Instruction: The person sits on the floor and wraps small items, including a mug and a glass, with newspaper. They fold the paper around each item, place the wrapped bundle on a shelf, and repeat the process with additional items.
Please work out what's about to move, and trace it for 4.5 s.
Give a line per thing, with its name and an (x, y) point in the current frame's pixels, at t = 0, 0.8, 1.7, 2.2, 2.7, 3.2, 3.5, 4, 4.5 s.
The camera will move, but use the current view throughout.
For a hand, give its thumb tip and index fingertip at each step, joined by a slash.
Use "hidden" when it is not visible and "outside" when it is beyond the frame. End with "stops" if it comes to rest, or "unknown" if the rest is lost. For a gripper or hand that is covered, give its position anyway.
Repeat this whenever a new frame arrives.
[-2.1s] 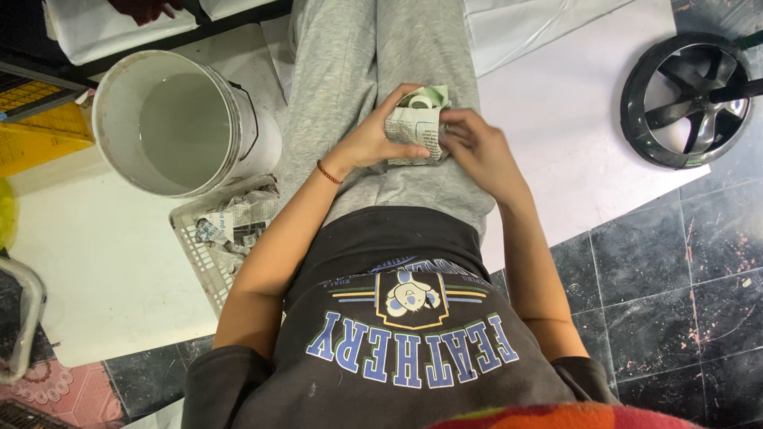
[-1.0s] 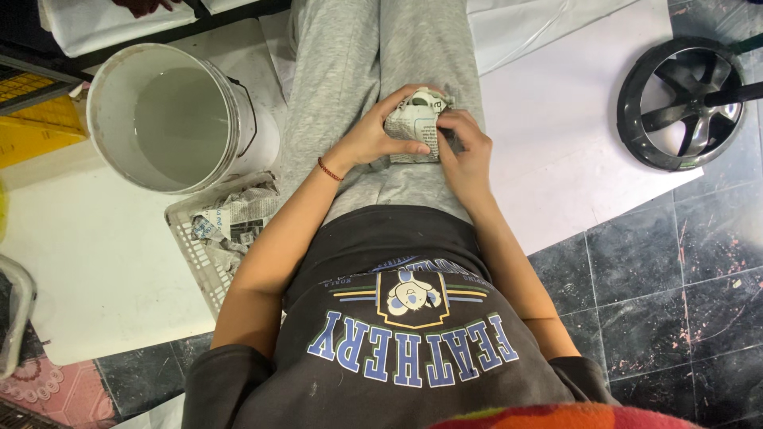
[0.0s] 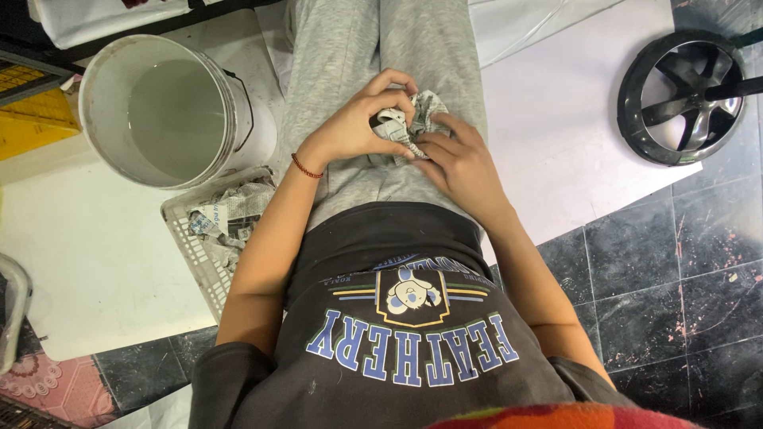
newspaper-wrapped pale green mug: (411, 123) (413, 110) outside outside outside outside hidden hidden hidden
newspaper sheet with blue headline: hidden hidden hidden hidden hidden hidden hidden (263, 259) (234, 243)
left hand: (409, 160)/(403, 127) (407, 146)/(397, 120) (63, 62)/(28, 76) outside outside outside (119, 163)/(65, 144) (269, 266)/(240, 266) (276, 262)/(244, 257)
right hand: (414, 166)/(420, 147) (411, 151)/(410, 130) (86, 64)/outside outside outside outside (72, 123)/(72, 109) (234, 231)/(233, 235) (266, 247)/(235, 231)

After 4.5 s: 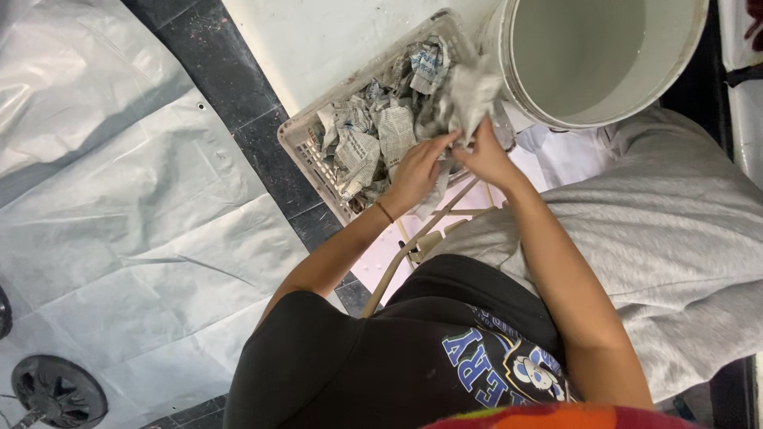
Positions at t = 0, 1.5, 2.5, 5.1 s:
newspaper sheet with blue headline: (460, 110) (694, 229) (689, 327) outside
left hand: (438, 163)/(450, 131) (633, 263)/(681, 197) (729, 343)/(760, 336) outside
right hand: (454, 149)/(469, 105) (680, 271)/(681, 255) (714, 369)/(761, 358) outside

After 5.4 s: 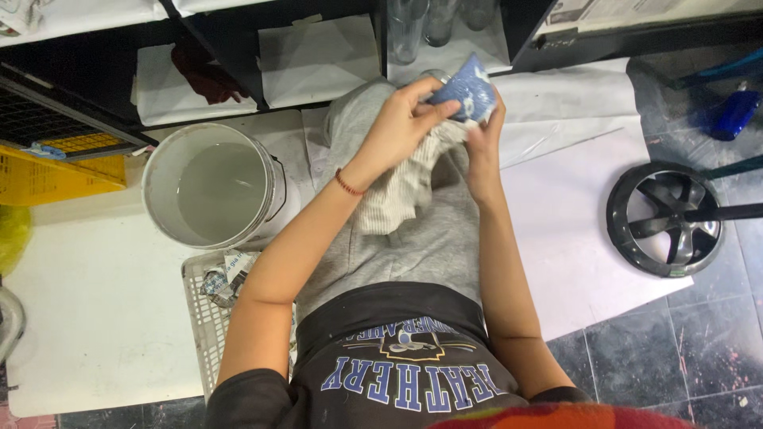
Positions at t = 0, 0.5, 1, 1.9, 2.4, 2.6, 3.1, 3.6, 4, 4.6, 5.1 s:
newspaper sheet with blue headline: (409, 176) (411, 199) (413, 173) (400, 164) (403, 154) (404, 158) (402, 159) (403, 157) (416, 156) (421, 169) (425, 158)
blue patterned ceramic cup: (465, 92) (461, 118) (393, 96) (450, 195) (448, 183) (445, 190) (439, 188) (440, 188) (449, 187) (470, 182) (472, 176)
left hand: (456, 106)/(455, 99) (439, 135)/(450, 131) (398, 122)/(392, 114) (439, 202)/(434, 197) (439, 187)/(435, 185) (435, 191)/(426, 191) (426, 192)/(425, 187) (431, 177)/(425, 176) (427, 168)/(419, 153) (429, 125)/(430, 103) (398, 160)/(380, 147)
right hand: (471, 134)/(485, 90) (458, 187)/(457, 166) (478, 154)/(486, 156) (465, 152)/(465, 149) (474, 182)/(471, 181) (477, 179)/(478, 182) (458, 191)/(467, 173) (437, 195)/(463, 169) (456, 193)/(469, 168) (490, 177)/(475, 161) (488, 173)/(483, 155)

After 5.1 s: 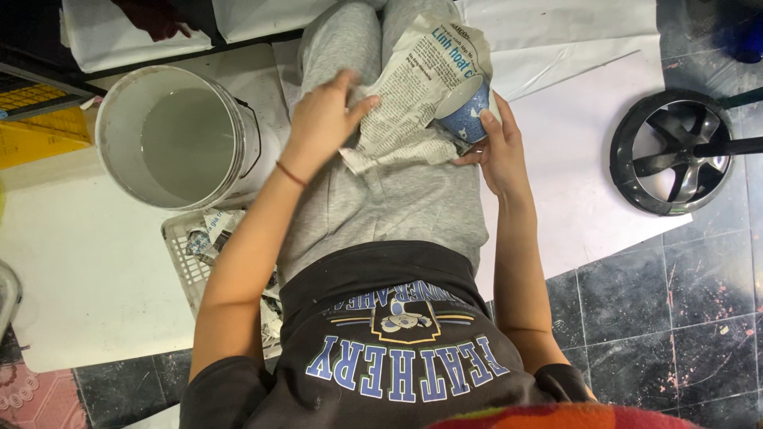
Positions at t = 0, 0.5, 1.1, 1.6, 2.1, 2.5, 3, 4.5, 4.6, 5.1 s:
newspaper sheet with blue headline: (414, 95) (416, 89) (414, 108) (421, 124) (424, 119) (423, 120) (429, 120) (431, 124) (424, 114) (443, 104)
blue patterned ceramic cup: (467, 114) (464, 117) (462, 128) (461, 137) hidden hidden hidden hidden hidden hidden
left hand: (379, 100)/(360, 84) (413, 163)/(427, 146) (438, 188)/(447, 164) (439, 154)/(480, 98) (432, 164)/(466, 159) (427, 157)/(437, 155) (417, 138)/(452, 97) (438, 143)/(467, 122) (440, 157)/(463, 143) (402, 147)/(357, 83)
right hand: (486, 110)/(481, 87) (478, 117)/(481, 90) (436, 153)/(456, 108) (446, 165)/(498, 107) (460, 154)/(468, 113) (432, 157)/(456, 108) (424, 157)/(463, 128) (431, 169)/(472, 98) (435, 173)/(462, 97) (439, 165)/(476, 104)

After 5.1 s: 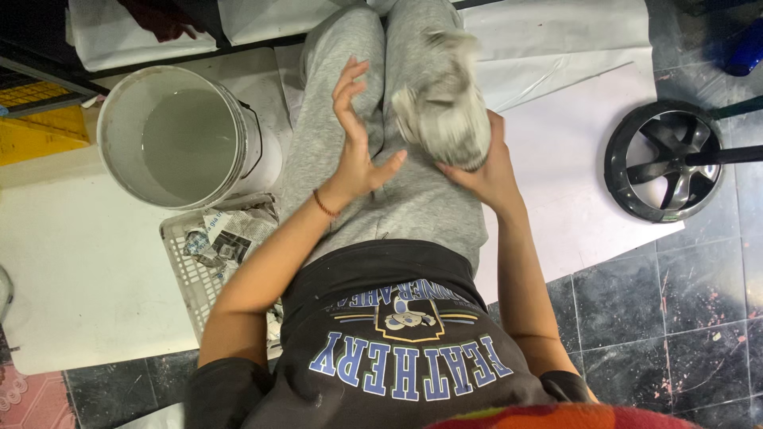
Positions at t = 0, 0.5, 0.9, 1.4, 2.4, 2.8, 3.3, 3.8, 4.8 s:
newspaper sheet with blue headline: (445, 110) (469, 180) (472, 167) (467, 162) (431, 136) (344, 87) (184, 48) (124, 26) (89, 17)
left hand: (406, 149)/(364, 85) (451, 196)/(454, 180) (450, 206)/(464, 167) (458, 188)/(460, 172) (422, 186)/(418, 158) (356, 133)/(344, 116) (228, 89)/(145, 44) (179, 57)/(82, 24) (138, 37)/(36, 25)
right hand: (440, 168)/(477, 109) (442, 174)/(495, 145) (442, 167)/(496, 136) (432, 175)/(487, 138) (399, 162)/(451, 110) (344, 123)/(365, 53) (194, 104)/(200, 9) (157, 81)/outside (193, 102)/(153, 10)

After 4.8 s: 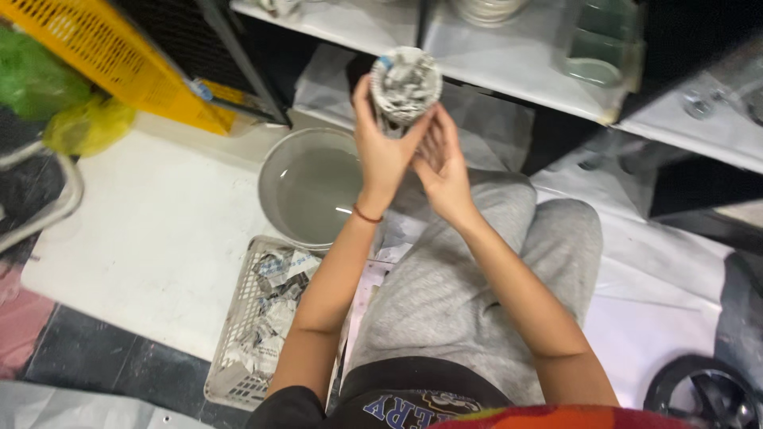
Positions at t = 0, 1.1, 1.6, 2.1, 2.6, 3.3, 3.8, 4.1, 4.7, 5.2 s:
torn newspaper sheet with red masthead: hidden hidden hidden hidden hidden (307, 349) (262, 329) (307, 294) (497, 237) (521, 252)
right hand: (413, 159)/(436, 100) (312, 98)/(308, 62) (295, 27)/(293, 21) (300, 67)/(287, 21) (317, 227)/(306, 199) (333, 299)/(327, 292) (301, 330)/(297, 297) (326, 310)/(318, 285) (548, 249)/(531, 238) (626, 293)/(611, 293)

